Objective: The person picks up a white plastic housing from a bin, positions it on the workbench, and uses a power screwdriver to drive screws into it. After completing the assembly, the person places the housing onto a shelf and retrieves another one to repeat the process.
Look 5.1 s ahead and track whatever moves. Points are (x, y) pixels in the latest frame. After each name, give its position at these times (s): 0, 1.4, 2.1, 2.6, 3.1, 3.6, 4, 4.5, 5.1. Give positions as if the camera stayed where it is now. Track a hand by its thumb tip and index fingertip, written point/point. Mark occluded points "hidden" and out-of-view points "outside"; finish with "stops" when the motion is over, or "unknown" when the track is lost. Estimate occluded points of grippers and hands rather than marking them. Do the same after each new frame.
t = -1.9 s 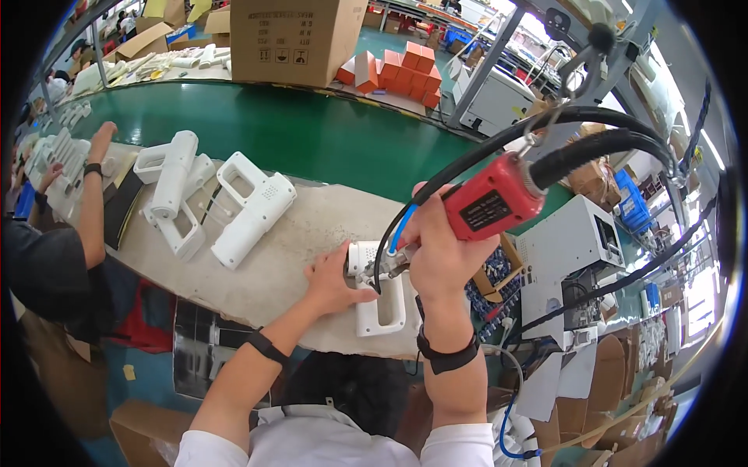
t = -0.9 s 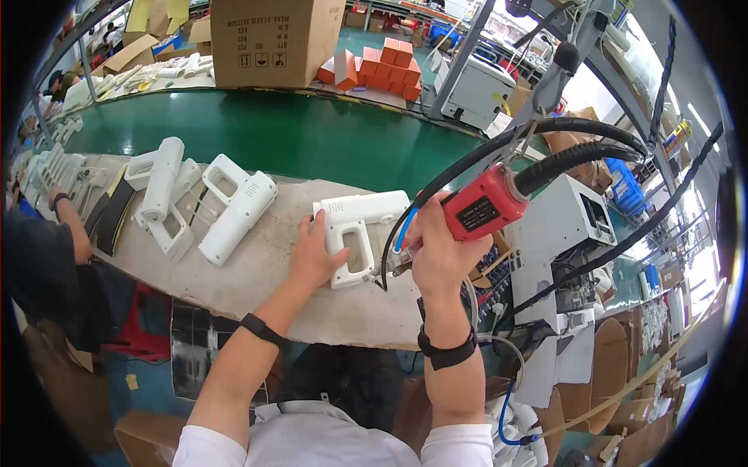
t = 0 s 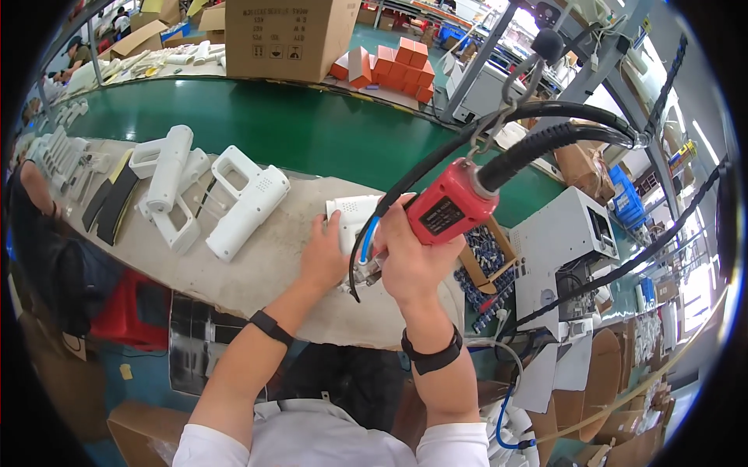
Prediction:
red power screwdriver: (442, 210) (496, 161) (555, 238) (565, 242) (581, 250) (517, 224) (476, 215) (514, 228) (513, 195)
white plastic housing: (165, 167) hidden (160, 172) (184, 172) (345, 287) (349, 283) (348, 281) (347, 275) (370, 278)
left hand: (350, 249)/(336, 214) (429, 413)/(447, 400) (176, 218)/(146, 186) (195, 231)/(171, 197) (345, 343)/(367, 302) (386, 300)/(374, 272) (386, 299)/(381, 267) (386, 286)/(373, 258) (364, 301)/(347, 257)
right hand: (393, 203)/(393, 208) (481, 206)/(493, 198) (522, 214)/(514, 217) (533, 216)/(529, 217) (548, 221)/(544, 221) (483, 207)/(482, 209) (446, 203)/(446, 209) (475, 211)/(477, 214) (463, 176)/(463, 182)

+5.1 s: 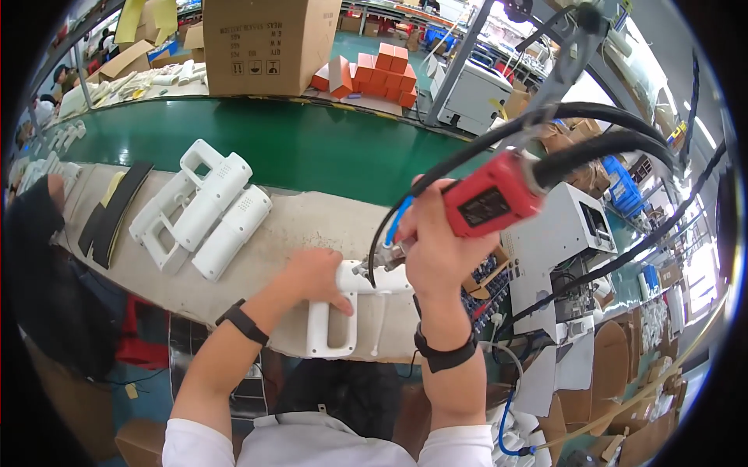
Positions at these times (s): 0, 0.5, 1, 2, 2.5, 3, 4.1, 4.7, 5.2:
red power screwdriver: (482, 201) (404, 186) (451, 212) (396, 182) (431, 199) (387, 210) (509, 226) (477, 225) (486, 226)
white plastic housing: (347, 293) (346, 294) (355, 284) (368, 300) (372, 282) (371, 282) (364, 240) stops
left hand: (347, 315)/(329, 271) (354, 312)/(333, 269) (357, 300)/(340, 261) (358, 310)/(337, 266) (362, 302)/(335, 249) (360, 303)/(338, 251) (349, 267)/(327, 226) (345, 269)/(327, 227) (351, 266)/(329, 226)
right hand: (424, 185)/(425, 191) (369, 182)/(371, 194) (402, 206)/(399, 208) (358, 179)/(360, 187) (377, 189)/(377, 193) (347, 202)/(350, 208) (459, 206)/(456, 205) (425, 214)/(425, 220) (407, 210)/(406, 216)

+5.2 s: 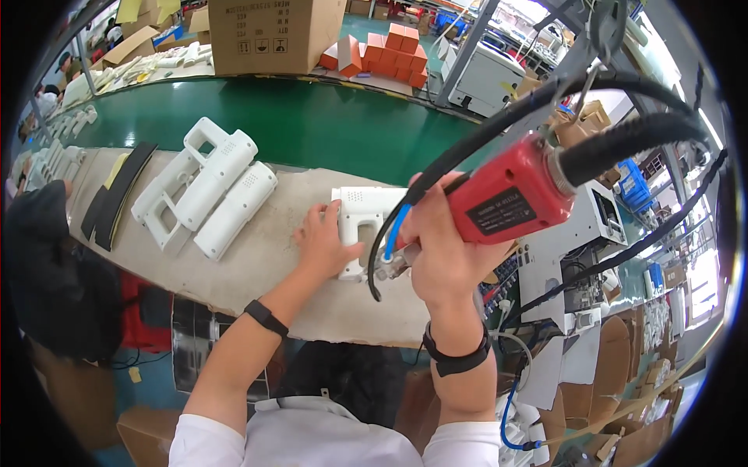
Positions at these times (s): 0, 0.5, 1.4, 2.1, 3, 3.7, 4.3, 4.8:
red power screwdriver: (500, 201) (383, 194) (438, 111) (538, 208) (564, 212) (490, 186) (517, 192) (455, 191)
white plastic housing: (369, 218) (358, 217) (492, 448) hidden hidden hidden hidden hidden
white plastic housing: (214, 173) (214, 173) hidden (215, 172) (356, 263) (326, 274) (330, 263) (326, 263)
left hand: (357, 246)/(335, 204) (336, 229)/(326, 206) (469, 406)/(476, 398) (203, 222)/(185, 185) (377, 305)/(402, 270) (374, 284)/(360, 255) (378, 272)/(363, 245) (365, 276)/(356, 225)
right hand: (417, 182)/(416, 188) (340, 193)/(343, 199) (432, 164)/(446, 161) (482, 185)/(483, 192) (519, 185)/(517, 191) (449, 170)/(450, 175) (457, 173)/(458, 182) (422, 185)/(421, 196)

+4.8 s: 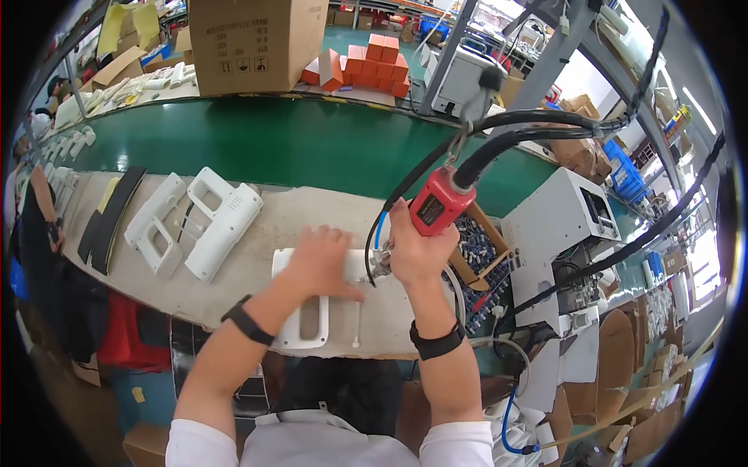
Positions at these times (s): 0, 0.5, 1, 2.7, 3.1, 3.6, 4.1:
red power screwdriver: (434, 205) (431, 165) (405, 179) (475, 183) (419, 181) (417, 188) (407, 205)
white plastic housing: (314, 281) (340, 288) (346, 292) (349, 292) (346, 290) (350, 285) (353, 281)
left hand: (354, 292)/(342, 242) (348, 307)/(327, 263) (352, 311)/(335, 266) (339, 266)/(350, 252) (350, 307)/(332, 261) (351, 300)/(335, 260) (356, 290)/(340, 250)
right hand: (399, 201)/(399, 213) (379, 161)/(380, 171) (367, 173)/(369, 181) (405, 168)/(406, 174) (372, 174)/(375, 183) (375, 175)/(377, 185) (368, 204)/(370, 210)

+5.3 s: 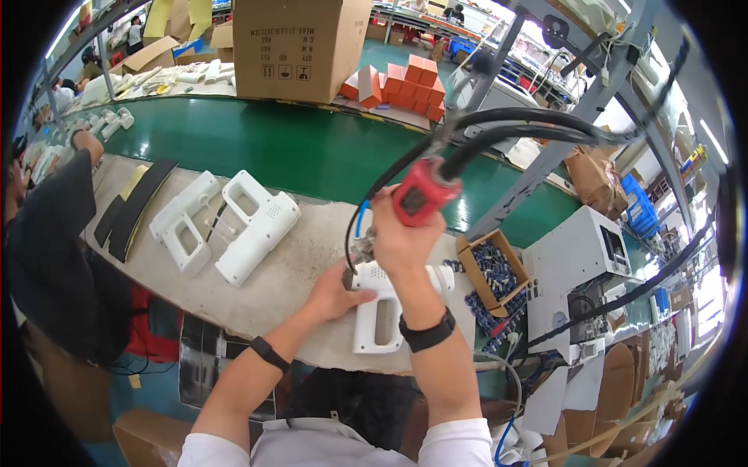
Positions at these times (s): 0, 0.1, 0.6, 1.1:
red power screwdriver: (420, 196) (459, 198) (400, 212) (466, 210)
left hand: (374, 299)/(361, 266) (372, 294)/(353, 259) (376, 307)/(366, 263) (376, 307)/(353, 253)
right hand: (383, 187)/(383, 195) (402, 187)/(401, 195) (362, 209)/(367, 215) (419, 201)/(418, 205)

